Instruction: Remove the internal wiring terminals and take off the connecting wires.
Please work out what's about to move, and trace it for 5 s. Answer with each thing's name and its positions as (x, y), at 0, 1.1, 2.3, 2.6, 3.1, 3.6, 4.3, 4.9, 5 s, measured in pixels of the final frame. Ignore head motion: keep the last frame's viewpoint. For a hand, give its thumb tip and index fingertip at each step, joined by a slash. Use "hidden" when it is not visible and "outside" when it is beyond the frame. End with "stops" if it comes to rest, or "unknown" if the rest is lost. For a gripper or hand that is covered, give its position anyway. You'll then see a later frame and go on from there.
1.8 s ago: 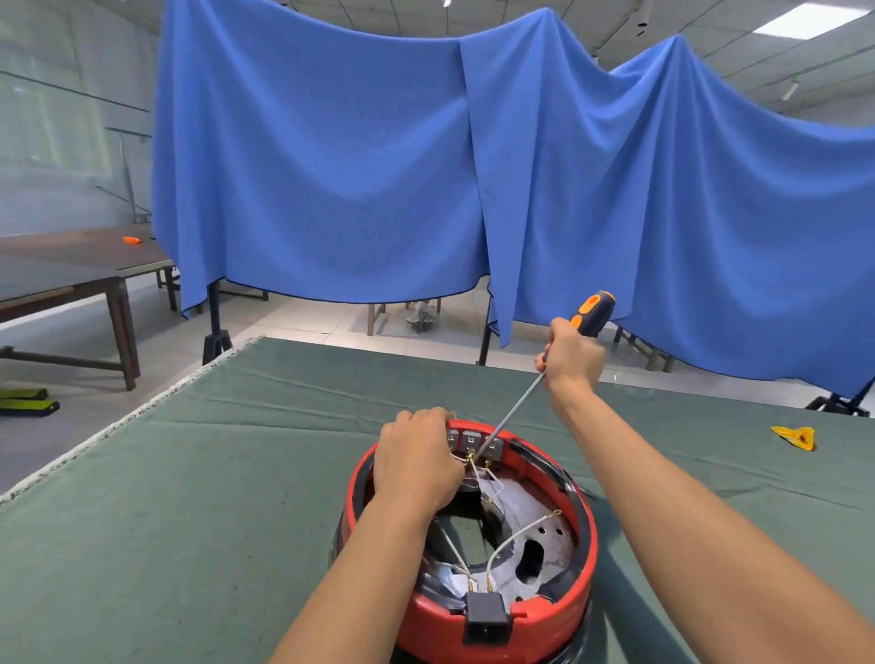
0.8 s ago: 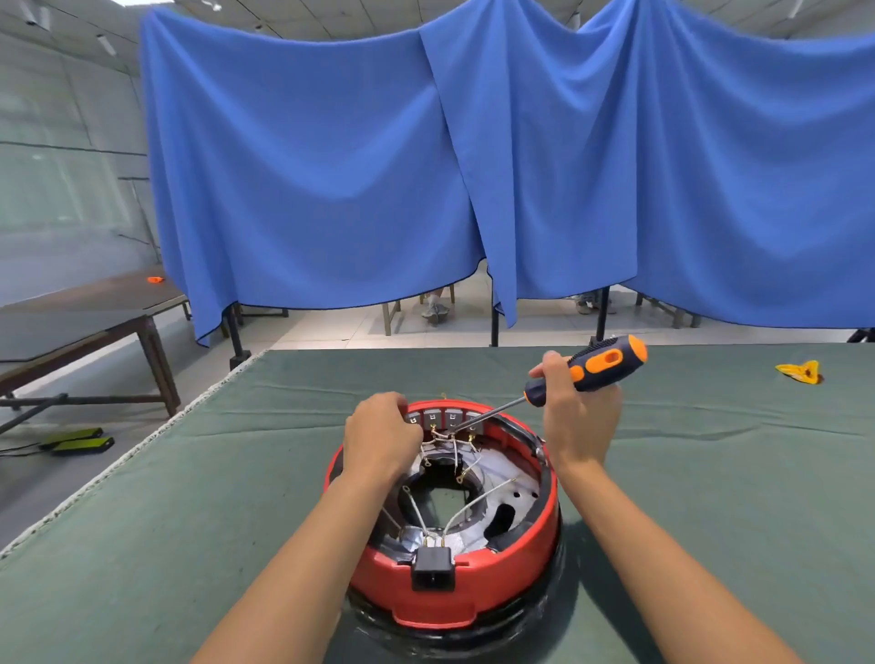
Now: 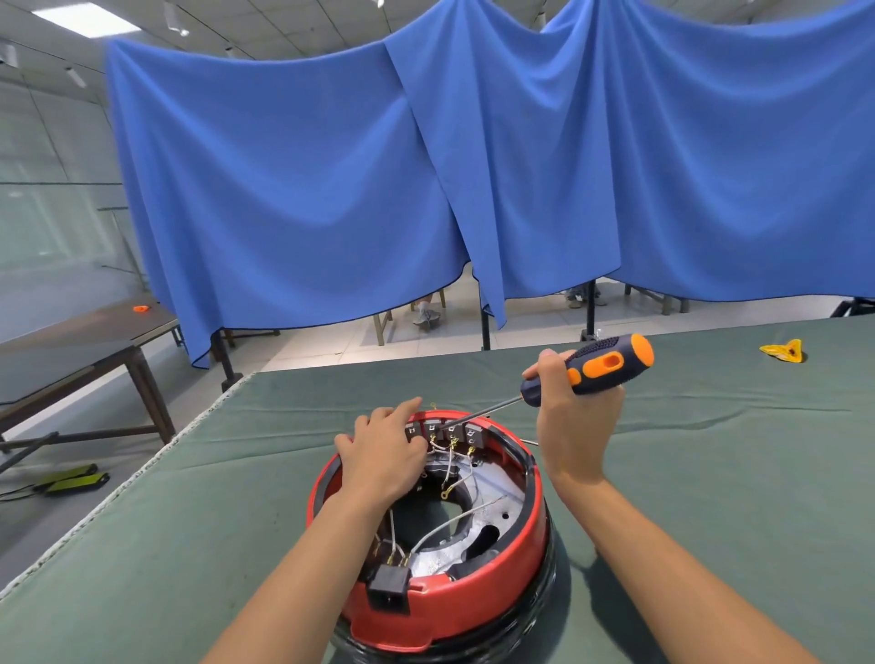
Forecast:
orange and black screwdriver: (558, 385) (491, 302) (494, 301) (513, 311) (510, 311) (524, 316) (530, 388) (531, 395) (533, 398)
short white wire with brass terminals: (448, 464) (448, 464) (448, 464) (448, 464) (448, 464) (455, 486) (463, 463) (453, 439) (451, 435)
left hand: (410, 435)/(418, 394) (410, 442)/(422, 396) (407, 441)/(420, 398) (407, 443)/(419, 396) (412, 439)/(420, 397) (408, 442)/(419, 397) (446, 453)/(454, 443) stops
right hand: (545, 354)/(534, 375) (478, 274)/(480, 296) (484, 279)/(489, 294) (502, 293)/(500, 312) (500, 289)/(500, 308) (520, 293)/(517, 313) (549, 358)/(542, 379) (547, 369)/(547, 385) (552, 373)/(548, 389)

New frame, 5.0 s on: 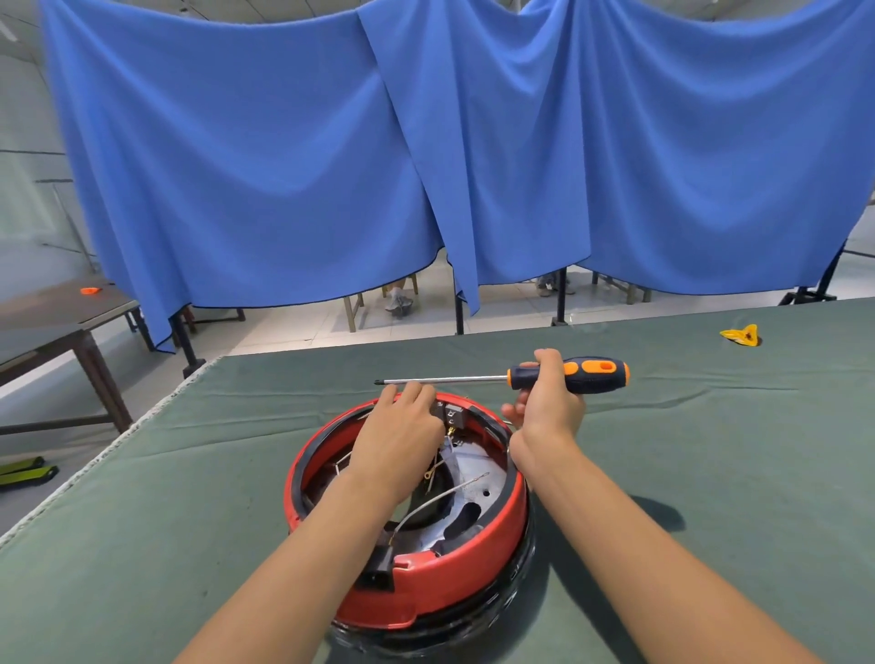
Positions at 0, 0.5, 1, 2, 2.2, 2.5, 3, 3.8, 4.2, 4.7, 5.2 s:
orange and black screwdriver: (514, 378) (542, 365) (593, 351) (534, 365) (530, 365) (544, 348) (533, 356) (477, 287) (491, 292) (509, 332) (487, 290)
short white wire with brass terminals: (431, 416) (422, 395) (474, 395) (414, 388) stops
left hand: (423, 430)/(432, 422) (396, 385)/(402, 388) (452, 370)/(456, 377) (379, 437)/(367, 398) (382, 433)/(384, 389) (380, 433)/(395, 384) (391, 417)/(392, 387) (380, 432)/(387, 414) (375, 430)/(394, 435) (396, 428)/(411, 429) (397, 418)/(405, 423)
right hand: (533, 353)/(528, 370) (562, 345)/(552, 362) (615, 333)/(597, 347) (547, 327)/(540, 352) (530, 330)/(524, 359) (541, 317)/(542, 343) (527, 325)/(528, 354) (465, 263)/(476, 285) (485, 266)/(488, 284) (491, 309)/(496, 330) (481, 262)/(483, 279)

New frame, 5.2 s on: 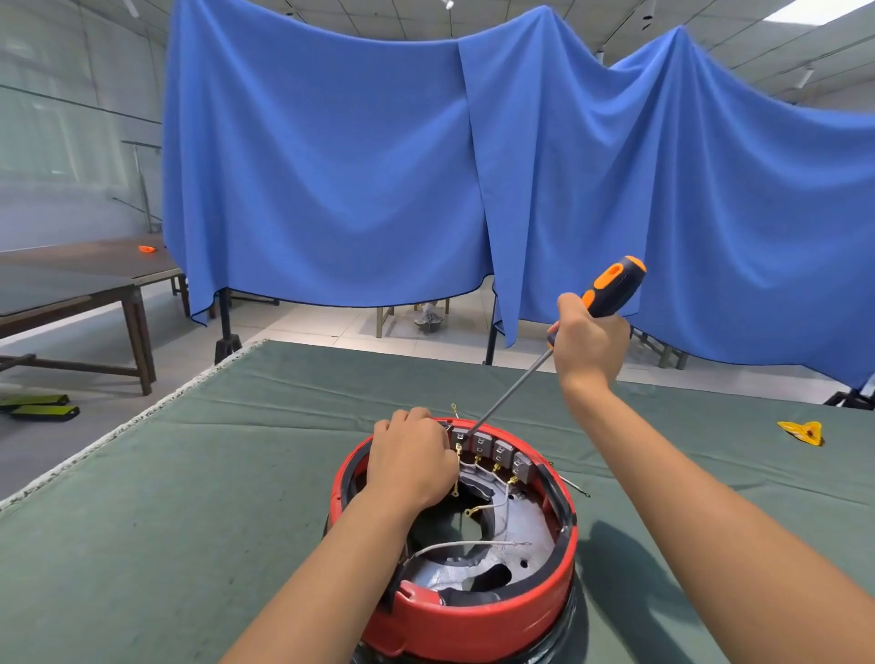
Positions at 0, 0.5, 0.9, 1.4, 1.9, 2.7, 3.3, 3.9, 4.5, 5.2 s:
orange and black screwdriver: (566, 334) (591, 372) (590, 363) (589, 379) (610, 411) (624, 413) (625, 409) (629, 409) (601, 414) (605, 418)
short white wire with brass terminals: (457, 472) (457, 457) (457, 456) (458, 455) (463, 432) (514, 449) (552, 463) (552, 463) hidden hidden
left hand: (444, 442)/(449, 449) (457, 455)/(451, 455) (456, 454)/(448, 454) (455, 454)/(443, 454) (458, 438)/(447, 455) (518, 405)/(523, 396) (468, 440)/(468, 425) (392, 444)/(391, 437) (433, 432)/(441, 413) (439, 442)/(447, 404)
right hand: (566, 305)/(564, 323) (584, 344)/(576, 362) (596, 337)/(583, 353) (605, 351)/(588, 367) (638, 387)/(614, 402) (635, 391)/(622, 397) (634, 384)/(622, 392) (628, 379)/(614, 396) (597, 387)/(577, 403) (601, 389)/(581, 406)

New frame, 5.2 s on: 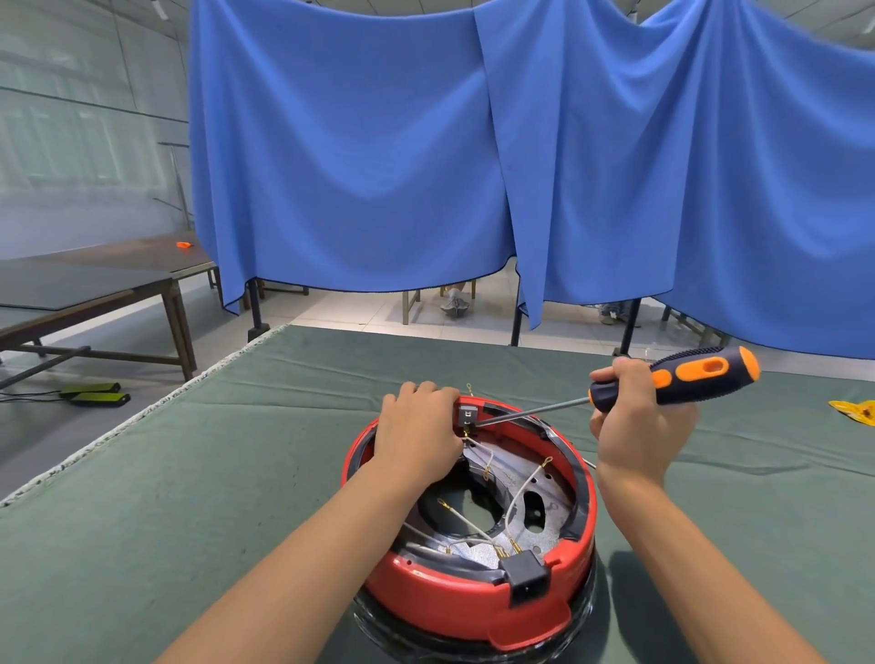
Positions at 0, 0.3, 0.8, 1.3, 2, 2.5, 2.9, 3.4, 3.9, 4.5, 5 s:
orange and black screwdriver: (621, 392) (607, 388) (604, 410) (615, 415) (597, 355) (576, 326) (610, 370) (580, 328) (570, 326) (610, 378) (610, 384)
left hand: (449, 420)/(458, 382) (448, 419)/(458, 381) (446, 420)/(457, 380) (446, 413)/(454, 378) (447, 423)/(456, 380) (444, 425)/(455, 379) (448, 426)/(455, 380) (447, 426)/(456, 381) (445, 423)/(455, 379) (431, 422)/(443, 404) (435, 442)/(443, 385)
right hand: (617, 361)/(595, 379) (592, 357)/(580, 375) (608, 375)/(589, 394) (625, 378)/(599, 390) (593, 332)/(584, 353) (582, 292)/(574, 309) (611, 345)/(595, 363) (584, 299)/(575, 316) (568, 298)/(566, 312) (618, 335)/(589, 365) (620, 347)/(597, 370)

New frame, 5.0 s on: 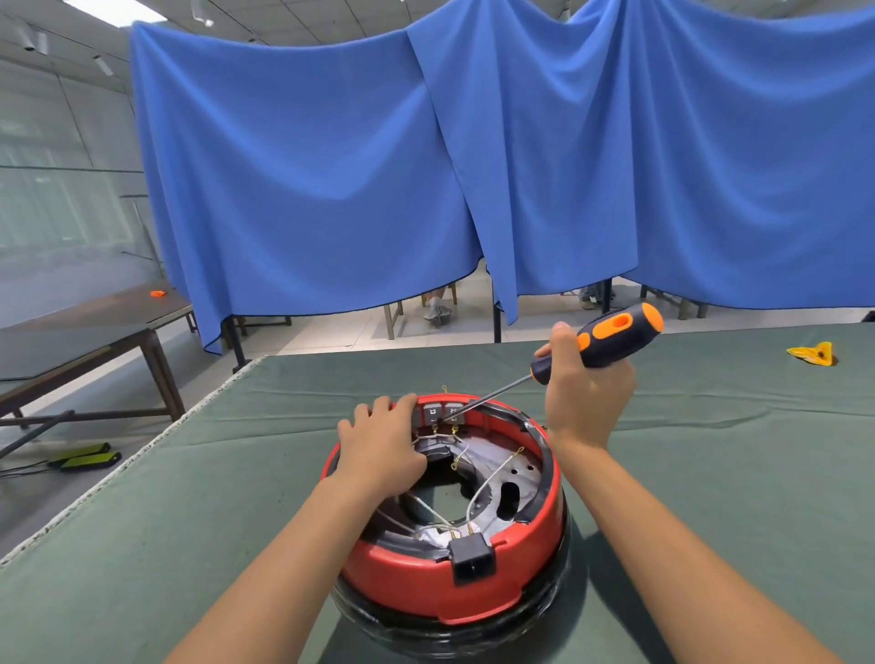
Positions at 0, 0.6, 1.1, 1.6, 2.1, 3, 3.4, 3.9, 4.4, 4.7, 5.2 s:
orange and black screwdriver: (558, 363) (539, 358) (520, 303) (549, 356) (534, 383) (544, 341) (538, 365) (522, 308) (534, 313) (537, 328) (528, 315)
red and black cooker body: (443, 518) (452, 513) (457, 512) stops
right hand: (561, 327)/(545, 352) (528, 333)/(524, 352) (515, 275)/(518, 297) (554, 313)/(536, 344) (515, 360)/(514, 376) (552, 309)/(530, 326) (534, 337)/(525, 360) (520, 276)/(520, 297) (532, 285)/(528, 306) (533, 303)/(530, 324) (529, 282)/(530, 301)

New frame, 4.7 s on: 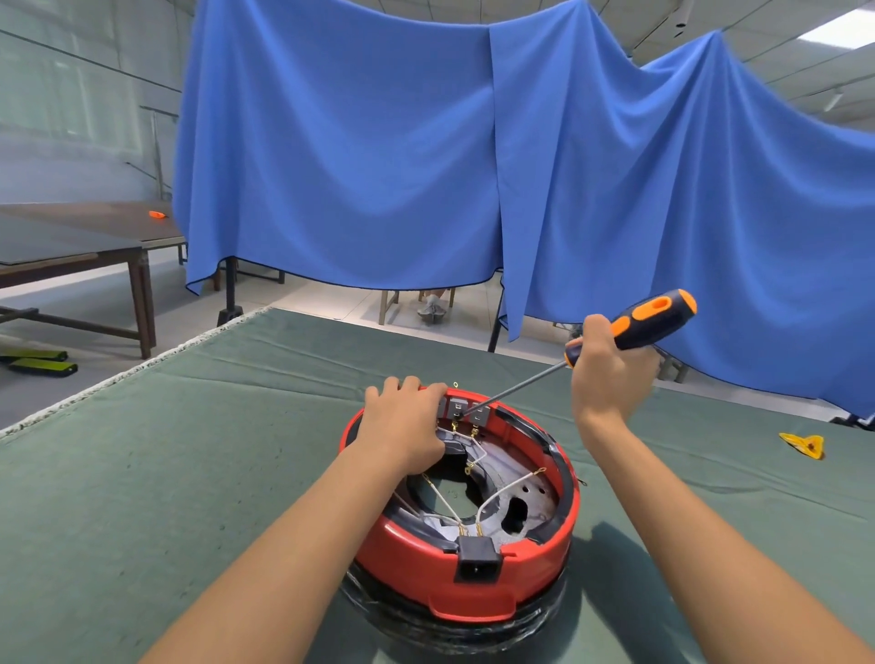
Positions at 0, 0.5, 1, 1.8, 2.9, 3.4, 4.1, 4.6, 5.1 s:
orange and black screwdriver: (585, 352) (572, 337) (568, 336) (619, 368) (584, 379) (551, 308) (594, 344) (585, 394) (575, 385)
left hand: (432, 428)/(445, 376) (431, 429)/(445, 374) (435, 429)/(445, 377) (417, 440)/(413, 377) (428, 410)/(443, 371) (427, 409)/(444, 377) (417, 405)/(422, 386) (424, 435)/(421, 376) (435, 425)/(434, 372)
right hand: (590, 327)/(577, 347) (583, 305)/(577, 323) (579, 302)/(571, 320) (626, 332)/(598, 349) (575, 349)/(572, 378) (553, 276)/(552, 298) (601, 313)/(580, 336) (603, 366)/(577, 376) (576, 357)/(561, 375)

